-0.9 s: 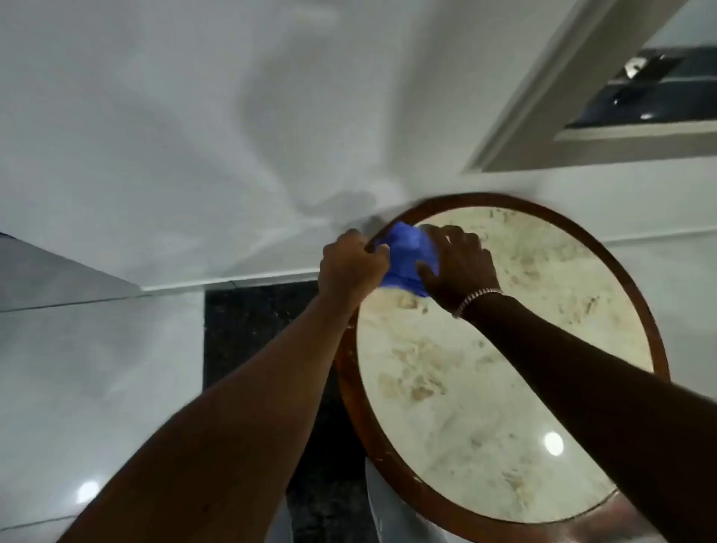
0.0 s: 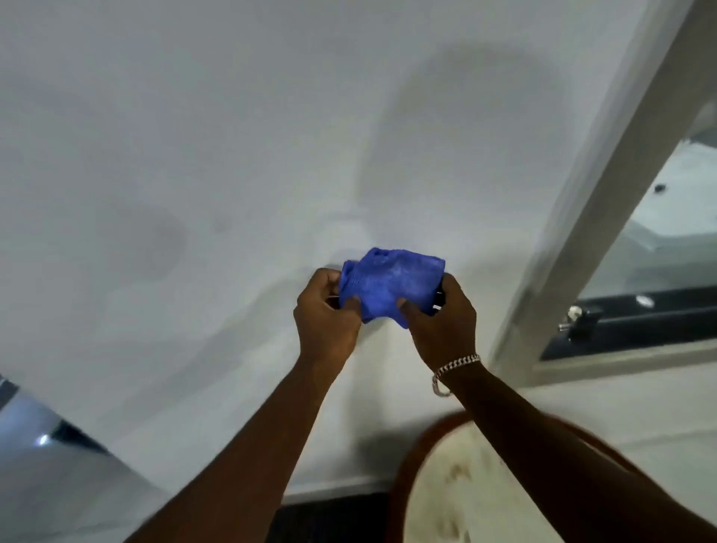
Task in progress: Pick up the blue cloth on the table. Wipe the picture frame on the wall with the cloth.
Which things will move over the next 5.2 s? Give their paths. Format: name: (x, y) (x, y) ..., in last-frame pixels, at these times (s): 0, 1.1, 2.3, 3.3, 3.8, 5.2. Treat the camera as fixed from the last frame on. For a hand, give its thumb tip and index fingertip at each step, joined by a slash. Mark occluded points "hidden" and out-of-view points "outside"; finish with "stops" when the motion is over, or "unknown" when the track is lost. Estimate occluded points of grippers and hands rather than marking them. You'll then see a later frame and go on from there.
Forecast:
blue cloth: (391, 286) outside outside outside outside outside
right hand: (398, 291)/(414, 274) outside outside outside outside outside

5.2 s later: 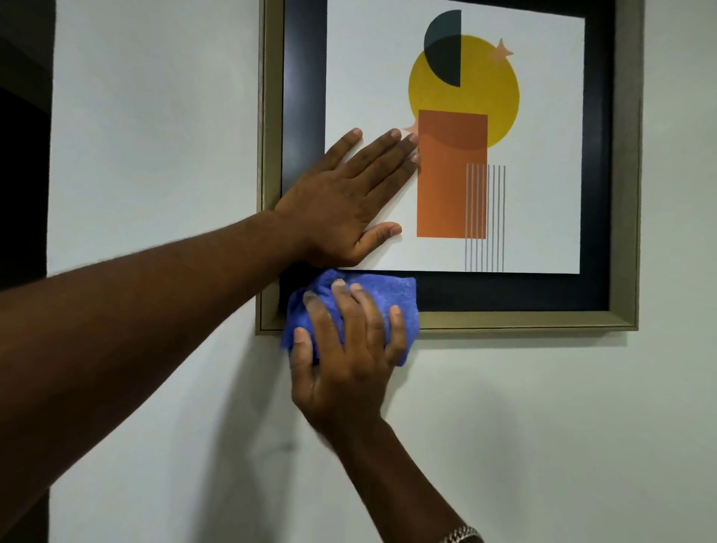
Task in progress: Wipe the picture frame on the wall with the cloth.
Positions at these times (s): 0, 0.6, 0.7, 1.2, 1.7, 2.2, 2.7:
blue cloth: (352, 317) (357, 319) (386, 322) (390, 323) (448, 314) (451, 317) (563, 377)
left hand: (399, 223)/(411, 149) (399, 223)/(411, 150) (399, 223)/(411, 150) (401, 223)/(412, 151) (411, 241)/(427, 173) (417, 322)/(381, 316) (521, 376)/(521, 362)
right hand: (313, 322)/(326, 293) (311, 321)/(325, 302) (350, 326)/(361, 308) (352, 316)/(361, 303) (411, 306)/(419, 287) (460, 328)/(477, 291) (583, 376)/(616, 331)

